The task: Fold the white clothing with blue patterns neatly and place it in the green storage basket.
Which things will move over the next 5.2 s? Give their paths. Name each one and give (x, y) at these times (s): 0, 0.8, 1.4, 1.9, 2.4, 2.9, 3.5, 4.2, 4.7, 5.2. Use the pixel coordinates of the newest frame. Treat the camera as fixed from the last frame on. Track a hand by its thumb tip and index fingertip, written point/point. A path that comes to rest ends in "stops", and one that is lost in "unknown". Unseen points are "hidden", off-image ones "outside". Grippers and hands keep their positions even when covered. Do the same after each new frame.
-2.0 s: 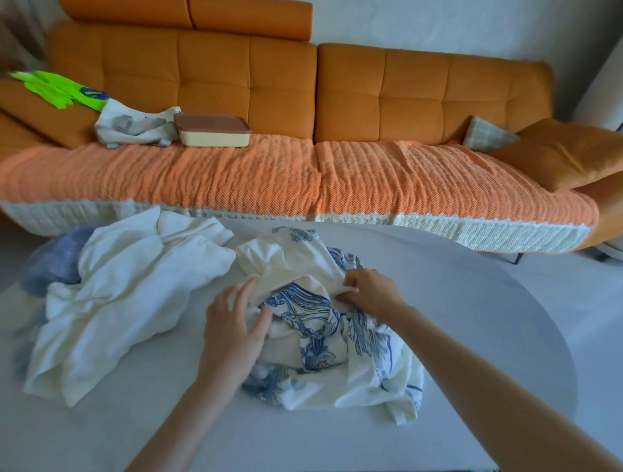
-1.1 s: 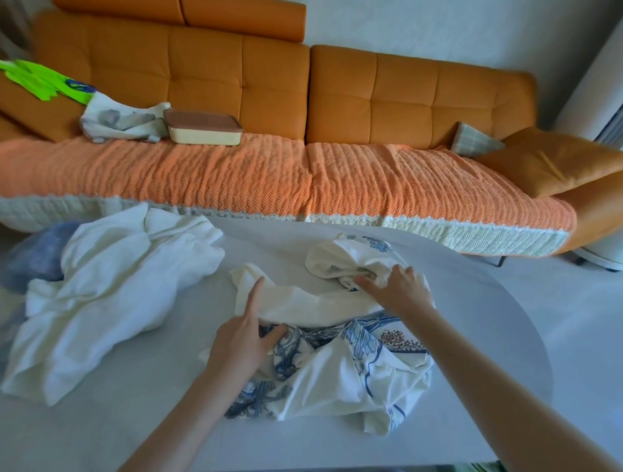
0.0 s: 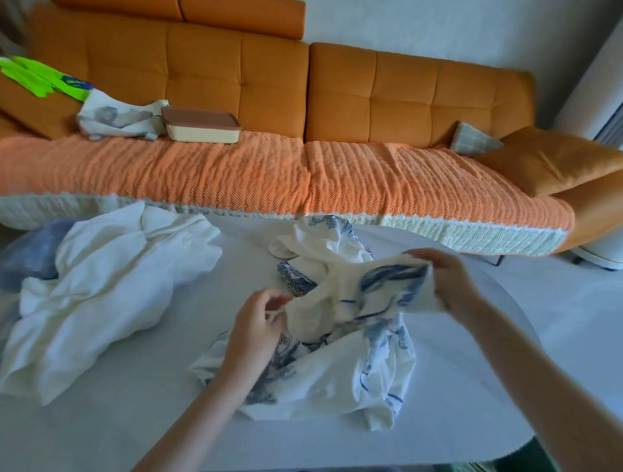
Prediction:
white jacket with blue patterns: (331, 336) (345, 327) (345, 328) (340, 336) (330, 329) (336, 332) (324, 319) (333, 305) (329, 316) (330, 321)
left hand: (289, 309)/(292, 296) (211, 301)/(210, 283) (333, 331)/(328, 308) (317, 301)/(327, 274) (288, 309)/(239, 283) (314, 318)/(290, 284) (387, 374)/(372, 328) (301, 279)/(310, 270) (340, 349)/(325, 336) (259, 280)/(278, 271)
right hand: (413, 273)/(404, 260) (396, 333)/(409, 284) (378, 315)/(386, 283) (360, 266)/(357, 249) (380, 243)/(399, 222) (384, 268)/(382, 252) (339, 274)/(317, 266) (338, 315)/(358, 341) (349, 294)/(349, 267) (403, 327)/(430, 324)

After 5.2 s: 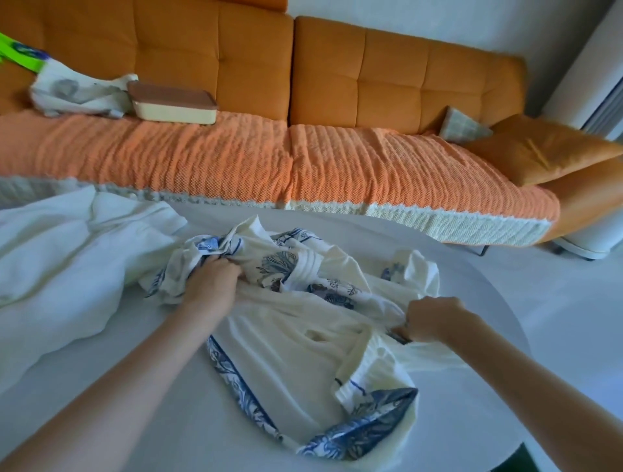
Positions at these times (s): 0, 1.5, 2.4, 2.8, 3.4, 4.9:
white jacket with blue patterns: (307, 321) (302, 315) (296, 330) (303, 331) (314, 355) (318, 358)
left hand: (227, 276)/(250, 266) (219, 321)/(255, 298) (215, 330)/(232, 279) (320, 458)/(310, 426) (240, 378)/(237, 371) (268, 278)/(258, 257)
right hand: (385, 327)/(414, 323) (374, 382)/(396, 378) (401, 312)/(424, 281) (416, 331)/(431, 313) (421, 322)/(430, 319) (426, 283)/(443, 259)

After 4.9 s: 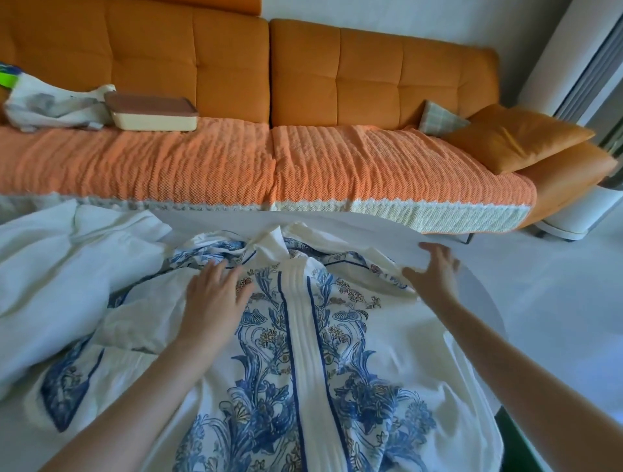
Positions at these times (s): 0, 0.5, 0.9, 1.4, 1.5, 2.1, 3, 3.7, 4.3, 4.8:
white jacket with blue patterns: (304, 350) (302, 346) (304, 338) (300, 329) (301, 332) (300, 312) (305, 318) (305, 323) (303, 315) (301, 312)
left hand: (250, 278)/(240, 259) (252, 290)/(238, 261) (291, 318)/(283, 284) (293, 316)/(283, 288) (293, 316)/(283, 289) (291, 317)/(273, 289) (291, 320)/(272, 290) (289, 325)/(270, 295) (290, 255)/(286, 236) (302, 245)/(291, 225)
right hand: (404, 272)/(419, 248) (376, 245)/(374, 245) (335, 228)/(340, 226) (274, 245)/(286, 234) (278, 247)/(274, 230) (282, 183)/(292, 180) (350, 239)/(353, 251) (459, 254)/(463, 241) (345, 264)/(344, 240) (400, 244)/(396, 237)

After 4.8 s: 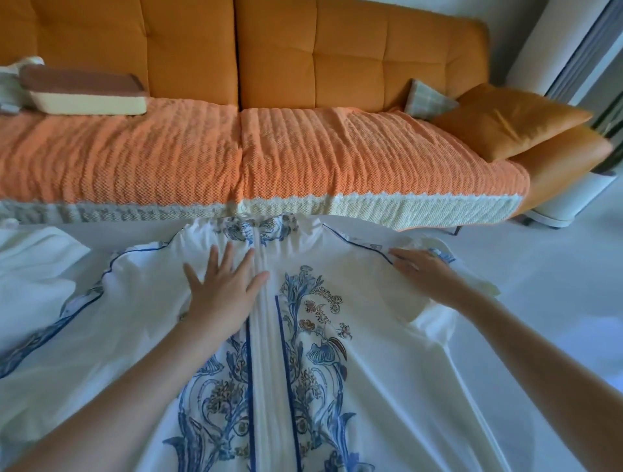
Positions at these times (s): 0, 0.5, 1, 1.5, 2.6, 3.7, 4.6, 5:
white jacket with blue patterns: (268, 355) (266, 354) (269, 355) (270, 355) (262, 393) outside outside (183, 421)
left hand: (265, 269)/(253, 240) (405, 333)/(391, 287) (407, 329)/(396, 290) (405, 325)/(387, 286) (18, 412)/(18, 388) outside outside outside
right hand: (392, 260)/(387, 248) (460, 307)/(465, 292) (426, 271)/(433, 269) (428, 241)/(437, 240) (93, 405)/(99, 349) (74, 415)/(53, 427) outside outside

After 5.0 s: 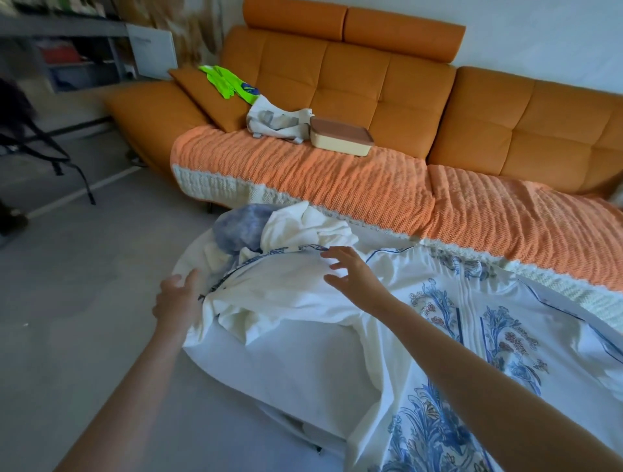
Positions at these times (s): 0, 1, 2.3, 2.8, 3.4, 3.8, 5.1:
white jacket with blue patterns: (458, 350) (438, 320) (464, 323) (461, 343) (467, 341) (464, 335) (481, 356)
left hand: (201, 270)/(181, 279) (171, 272)/(144, 261) (326, 280)/(322, 267) (432, 292)/(429, 284) (477, 312)/(471, 286) (474, 310)/(469, 289) (484, 322)/(508, 338)
right hand: (326, 277)/(321, 254) (238, 273)/(242, 273) (372, 250)/(368, 250) (447, 270)/(439, 258) (436, 248)/(459, 261) (469, 242)/(472, 244) (565, 278)/(523, 299)

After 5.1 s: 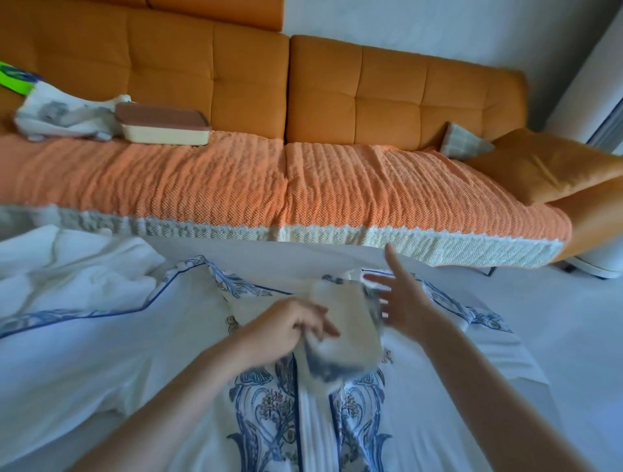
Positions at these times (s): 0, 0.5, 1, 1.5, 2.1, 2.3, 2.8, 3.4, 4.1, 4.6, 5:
white jacket with blue patterns: (311, 380) (311, 418) (316, 428) (314, 429) (309, 432) (312, 433) (311, 415) (311, 398) (314, 443) stops
left hand: (310, 332)/(332, 349) (298, 351)/(284, 373) (262, 355)/(246, 375) (251, 359)/(256, 347) (252, 382)/(254, 367) (236, 383)/(249, 368) (247, 305)/(232, 329) (247, 292)/(234, 279) outside/(282, 456) outside (294, 429)/(279, 424)
right hand: (383, 249)/(358, 281) (356, 381)/(365, 391) (373, 361)/(399, 405) (402, 419)/(390, 414) (338, 424)/(345, 456) (384, 439)/(372, 446) (373, 314)/(381, 336) (368, 310)/(382, 312) (367, 452)/(370, 442) (372, 458)/(379, 450) (372, 414)/(384, 436)

